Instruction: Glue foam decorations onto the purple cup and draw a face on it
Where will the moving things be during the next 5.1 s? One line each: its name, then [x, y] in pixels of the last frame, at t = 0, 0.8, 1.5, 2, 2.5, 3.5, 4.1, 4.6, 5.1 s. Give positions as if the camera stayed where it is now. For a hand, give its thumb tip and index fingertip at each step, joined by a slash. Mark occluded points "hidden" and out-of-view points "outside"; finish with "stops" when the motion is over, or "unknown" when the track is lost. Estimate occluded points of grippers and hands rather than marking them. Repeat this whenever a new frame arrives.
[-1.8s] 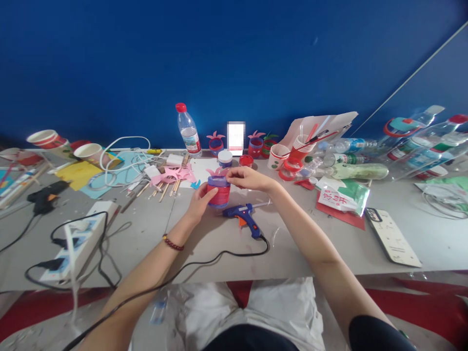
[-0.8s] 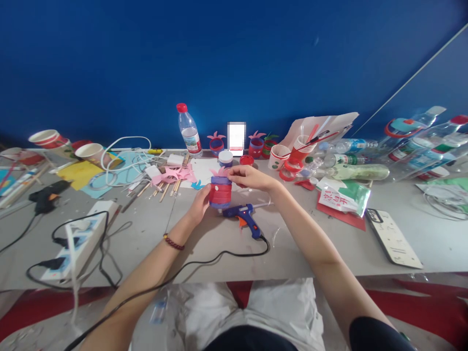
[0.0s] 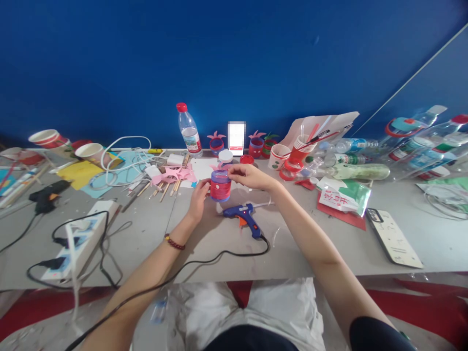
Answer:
small pink foam piece: hidden [198, 183] [199, 182] [199, 182] [200, 182] [216, 189] stops
left hand: [209, 182]/[214, 182] [205, 183]/[201, 182] [196, 179]/[204, 191] [196, 180]/[205, 190] [199, 182]/[207, 191] [214, 191]/[213, 189] stops
right hand: [229, 177]/[230, 181] [230, 180]/[227, 183] [252, 188]/[251, 187] [255, 191]/[250, 190] [255, 191]/[251, 191] [222, 192]/[220, 196] [223, 190]/[221, 193] [234, 170]/[231, 174] [241, 223]/[257, 231]

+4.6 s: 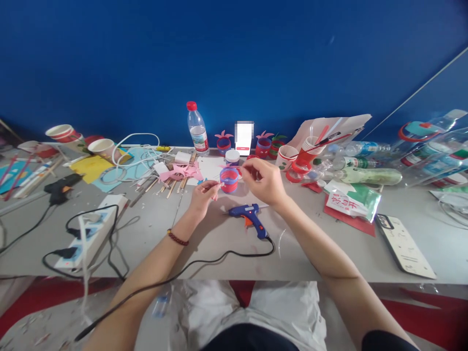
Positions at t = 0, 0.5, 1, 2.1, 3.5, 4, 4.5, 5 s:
blue hot glue gun: [249, 214] [249, 213] [248, 211] [262, 202] stops
small pink foam piece: [222, 184] [222, 184] [218, 181] [227, 190] stops
left hand: [222, 185]/[219, 186] [223, 186]/[219, 188] [219, 183]/[216, 185] [228, 190]/[223, 192] [231, 192]/[227, 193] stops
right hand: [243, 169]/[239, 173] [247, 223]/[263, 231] [253, 222]/[263, 229] [253, 212]/[251, 212] [251, 210]/[256, 222] [251, 211]/[258, 224] [251, 211]/[255, 220] [250, 212]/[253, 218]

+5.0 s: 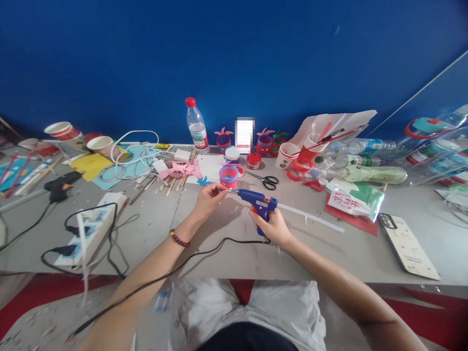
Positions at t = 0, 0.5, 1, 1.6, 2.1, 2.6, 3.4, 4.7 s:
small pink foam piece: [228, 190] [229, 191] [227, 191] [227, 190] [228, 190] [228, 191] [228, 189] [200, 169]
left hand: [232, 190]/[226, 193] [232, 192]/[226, 193] [230, 191]/[225, 194] [231, 190]/[224, 192] [230, 192]/[225, 193] [230, 192]/[226, 193] [230, 190]/[224, 192] [204, 171]/[199, 175]
right hand: [249, 211]/[252, 216] [250, 214]/[251, 216] [249, 216]/[252, 222] [250, 216]/[254, 220] [249, 216]/[253, 219] [249, 216]/[252, 219] [250, 209]/[251, 212] [253, 230]/[244, 208]

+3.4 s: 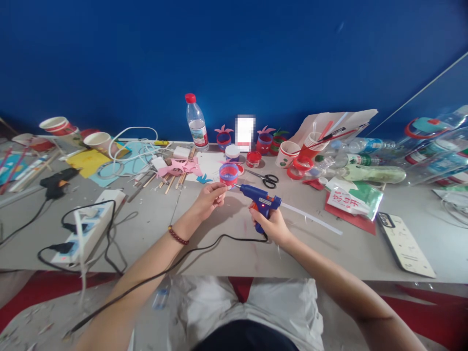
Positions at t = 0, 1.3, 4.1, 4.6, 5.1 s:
blue hot glue gun: [262, 201] [257, 202] [142, 227] [142, 227] [146, 224]
small pink foam piece: [228, 187] [200, 166] [253, 177] [259, 181] [260, 187]
left hand: [230, 188]/[224, 190] [204, 168]/[199, 172] [255, 175]/[250, 181] [262, 180]/[258, 185] [258, 190]/[257, 190]
right hand: [250, 208]/[251, 210] [253, 228]/[244, 207] [126, 251]/[142, 244] [134, 241]/[146, 243] unknown

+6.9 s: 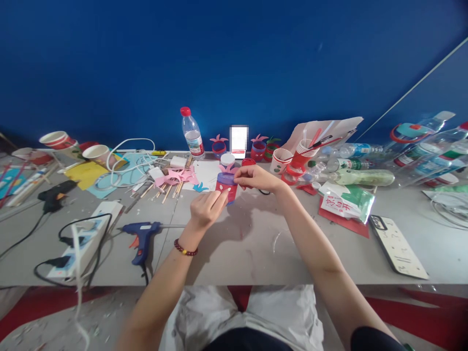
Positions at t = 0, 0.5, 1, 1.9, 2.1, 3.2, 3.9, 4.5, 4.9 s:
left hand: [225, 195]/[228, 194] [224, 195]/[226, 195] [223, 194]/[221, 199] [222, 190]/[218, 183] [225, 188]/[211, 173] [225, 187]/[216, 179] stops

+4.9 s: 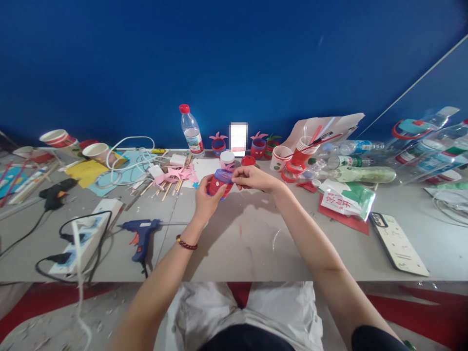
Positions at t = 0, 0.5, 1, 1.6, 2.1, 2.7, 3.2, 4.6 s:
right hand: [230, 181]/[233, 184] [232, 183]/[236, 186] [233, 185]/[231, 185] [229, 194]/[233, 192] [231, 195]/[235, 194] [231, 195]/[235, 194] [229, 189]/[233, 191] [229, 180]/[237, 190]

